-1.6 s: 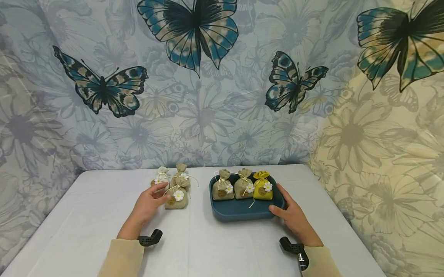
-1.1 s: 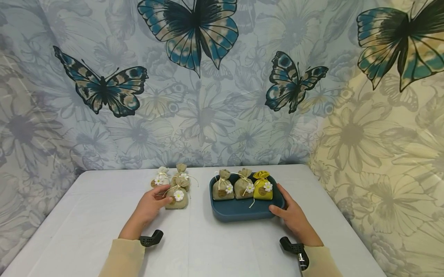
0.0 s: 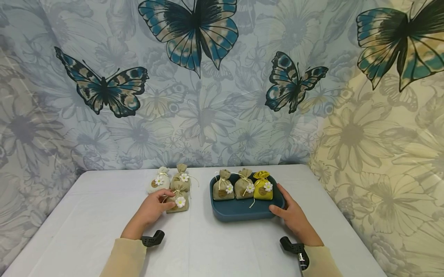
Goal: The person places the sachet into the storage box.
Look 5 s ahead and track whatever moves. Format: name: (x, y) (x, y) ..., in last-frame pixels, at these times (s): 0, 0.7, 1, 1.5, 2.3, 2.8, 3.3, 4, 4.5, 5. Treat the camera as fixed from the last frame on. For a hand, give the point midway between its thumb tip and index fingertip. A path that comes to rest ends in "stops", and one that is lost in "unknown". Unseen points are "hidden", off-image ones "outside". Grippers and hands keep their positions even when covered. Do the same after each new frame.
beige burlap sachet with white flower: (178, 202) (178, 203) (178, 204) (179, 205) (185, 205) (191, 201) (204, 205) (239, 199) (254, 199) (265, 196)
left hand: (181, 201) (181, 203) (181, 204) (182, 206) (186, 208) (192, 205) (203, 206) (242, 198) (260, 198) (271, 197)

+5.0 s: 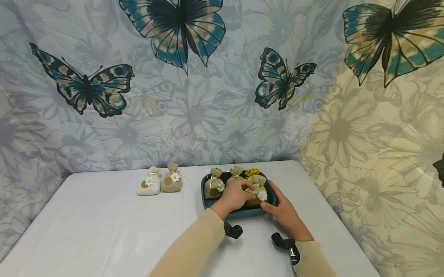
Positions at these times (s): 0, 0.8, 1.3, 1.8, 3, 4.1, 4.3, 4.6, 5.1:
left hand: (262, 194) (266, 200) (266, 200) (259, 201) (157, 176) (154, 183) (153, 186) (153, 189) (153, 193)

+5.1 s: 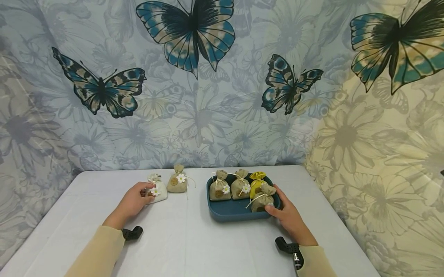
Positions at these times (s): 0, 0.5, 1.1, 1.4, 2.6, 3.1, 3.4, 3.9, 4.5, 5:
white sachet with white flower: (157, 191) (158, 194) (156, 195) (155, 195) (188, 191) (226, 194) (238, 194) (243, 198) stops
left hand: (159, 193) (159, 199) (159, 197) (158, 195) (196, 193) (230, 195) (243, 196) (247, 200) (249, 200) (251, 202)

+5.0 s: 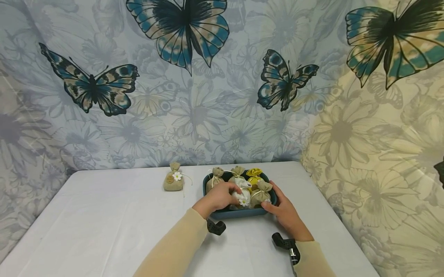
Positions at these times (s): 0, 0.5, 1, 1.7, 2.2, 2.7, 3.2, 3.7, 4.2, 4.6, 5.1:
beige burlap sachet with white flower: (173, 180) (173, 180) (173, 180) (173, 180) (173, 180) (175, 184) (175, 187) (176, 191) (176, 193) (177, 195) (179, 197)
left hand: (247, 199) (246, 196) (235, 186) (188, 173) (178, 175) (179, 181) (180, 187) (181, 191) (181, 192) (183, 195) (184, 196)

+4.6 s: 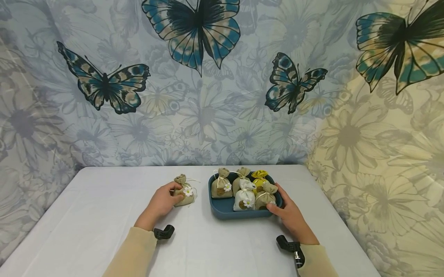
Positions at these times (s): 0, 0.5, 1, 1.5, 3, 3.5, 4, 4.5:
beige burlap sachet with white flower: (183, 194) (185, 196) (188, 188) (212, 187) (225, 197) stops
left hand: (188, 194) (190, 195) (193, 188) (216, 187) (230, 197) (216, 193) (203, 183) unknown

